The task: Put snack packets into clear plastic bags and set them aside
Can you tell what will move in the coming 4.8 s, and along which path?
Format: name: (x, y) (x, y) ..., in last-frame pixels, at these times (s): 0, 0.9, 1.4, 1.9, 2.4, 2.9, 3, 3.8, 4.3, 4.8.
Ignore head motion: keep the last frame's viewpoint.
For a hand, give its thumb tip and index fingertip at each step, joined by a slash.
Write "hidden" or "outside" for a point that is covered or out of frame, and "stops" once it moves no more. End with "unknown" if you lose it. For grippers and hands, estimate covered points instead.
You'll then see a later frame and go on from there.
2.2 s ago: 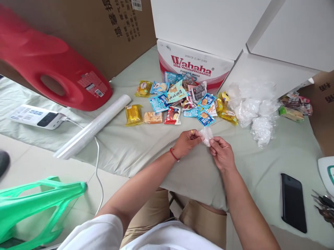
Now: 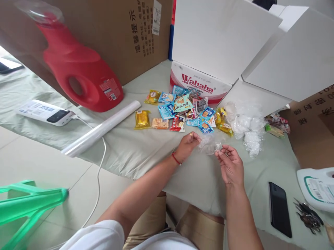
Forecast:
clear plastic wrap: (210, 144) (208, 154) (202, 154) (201, 158) (206, 166) (197, 186) (198, 189) (201, 176) (204, 173) (196, 175)
left hand: (204, 141)/(199, 141) (181, 137)/(180, 135) (185, 143)/(187, 143) (189, 138)/(186, 141) (175, 136)/(176, 140) (185, 158)/(194, 142) (195, 164)/(206, 151) (179, 143)/(179, 137) (187, 152)/(189, 143) (184, 152)/(187, 141)
right hand: (220, 152)/(224, 148) (237, 157)/(236, 155) (196, 141)/(193, 136) (195, 146)/(191, 147) (214, 207)/(209, 201) (210, 195)/(218, 179) (208, 187)/(215, 174) (224, 163)/(222, 162) (228, 155)/(229, 153) (206, 129)/(204, 129)

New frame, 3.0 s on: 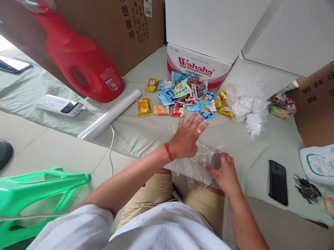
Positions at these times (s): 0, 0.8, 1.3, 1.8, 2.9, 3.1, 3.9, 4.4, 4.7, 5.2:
clear plastic wrap: (196, 162) (199, 152) (203, 151) (196, 153) stops
blue snack packet: (207, 114) (207, 114) (207, 114) (205, 113) (198, 133) (195, 141) (189, 144) stops
red and white snack packet: (178, 109) (178, 109) (178, 109) (178, 109) (178, 109) (178, 109) (178, 109) (194, 109) (203, 135) (199, 143)
left hand: (194, 143)/(203, 130) (179, 124)/(178, 120) (187, 134)/(189, 126) (184, 134)/(187, 125) stops
right hand: (207, 162)/(214, 152) (222, 142)/(222, 143) (227, 136)/(229, 135) (205, 112)/(203, 112) (208, 132)/(210, 135) (206, 140)/(208, 140) (190, 112)/(192, 113) (189, 110)/(192, 106) (206, 140)/(200, 129) (199, 151)/(198, 137)

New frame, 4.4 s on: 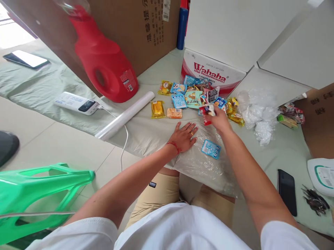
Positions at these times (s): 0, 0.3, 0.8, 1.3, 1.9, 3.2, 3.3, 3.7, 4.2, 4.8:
clear plastic wrap: (208, 161) (208, 161) (208, 161) (208, 161) (210, 156) (217, 147) (217, 147) (215, 148) (217, 147) (218, 147)
red and white snack packet: (208, 114) (217, 140) (210, 148) (214, 151) (214, 151) (208, 149) stops
left hand: (197, 138)/(199, 129) (196, 138)/(199, 129) (196, 138)/(199, 129) (191, 150)/(198, 147) (187, 167)/(187, 169) (210, 133)/(198, 141) (211, 142)/(199, 143) (193, 138)/(189, 139) (209, 141)/(202, 142) (211, 147)/(203, 146)
right hand: (203, 115)/(205, 111) (219, 146)/(214, 135) (210, 155)/(210, 142) (230, 193)/(227, 190) (232, 188)/(226, 187) (207, 156)/(204, 146) stops

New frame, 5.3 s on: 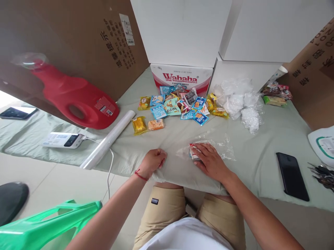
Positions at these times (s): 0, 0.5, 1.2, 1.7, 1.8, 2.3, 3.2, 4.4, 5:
clear plastic wrap: (202, 147) (212, 146) (204, 149) (204, 151) (203, 148) (204, 145) (202, 145) (191, 145) (201, 151)
left hand: (167, 153)/(165, 157) (204, 144)/(192, 123) (187, 144)/(190, 145) (187, 172)/(198, 160) (190, 167)/(195, 156) (176, 153)/(174, 149) (193, 176)/(200, 168) (199, 158)/(202, 153) (176, 145)/(175, 142)
right hand: (196, 162)/(191, 149) (195, 162)/(190, 152) (200, 157)/(192, 151) (199, 156)/(191, 148) (199, 156)/(192, 148) (199, 156)/(192, 148) (199, 156)/(192, 146) (201, 150)/(193, 149) (200, 161)/(189, 154)

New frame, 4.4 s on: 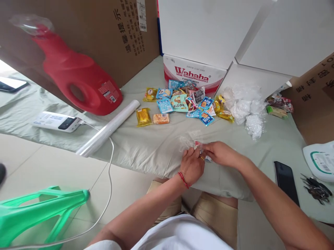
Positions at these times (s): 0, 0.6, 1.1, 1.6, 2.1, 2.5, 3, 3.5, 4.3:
clear plastic wrap: (195, 144) (206, 152) (208, 152) (211, 152) (209, 150) (214, 152) (215, 153) (291, 140) (278, 114)
blue snack packet: hidden hidden hidden hidden hidden (213, 152) (215, 152) (290, 139) (276, 114)
red and white snack packet: (201, 149) (201, 149) (204, 150) (208, 151) (207, 150) (233, 148) (268, 147) (302, 146) hidden
left hand: (202, 159)/(205, 154) (180, 142)/(179, 139) (198, 148)/(199, 152) (201, 148)/(204, 146) (205, 151)/(198, 143) (209, 155)/(212, 156) (205, 170)/(208, 161) (211, 147)/(216, 146) (210, 136)/(204, 135)
right hand: (206, 151)/(197, 149) (202, 162)/(192, 153) (200, 168)/(194, 158) (221, 147)/(213, 145) (219, 156)/(221, 155) (212, 160)/(212, 159) (215, 157)/(214, 155) (294, 143)/(295, 143) (279, 114)/(275, 113)

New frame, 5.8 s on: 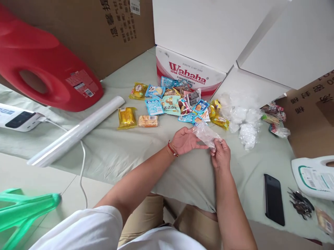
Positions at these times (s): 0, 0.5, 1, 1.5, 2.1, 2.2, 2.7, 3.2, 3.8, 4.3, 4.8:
clear plastic wrap: (207, 134) (203, 138) (199, 139) (204, 140) (210, 141) (211, 141) (209, 143) (209, 164) (198, 169) (188, 172) (189, 174)
left hand: (193, 131)/(204, 129) (202, 143)/(203, 135) unknown
right hand: (215, 138)/(216, 142) (210, 140)/(212, 143) (212, 143)/(209, 142) (210, 143)/(210, 144) (218, 142)/(218, 140) (225, 142)/(220, 141) (215, 146)/(216, 143) (231, 176)/(233, 176) (188, 183)/(184, 181) (191, 182)/(189, 179) (192, 184)/(190, 181)

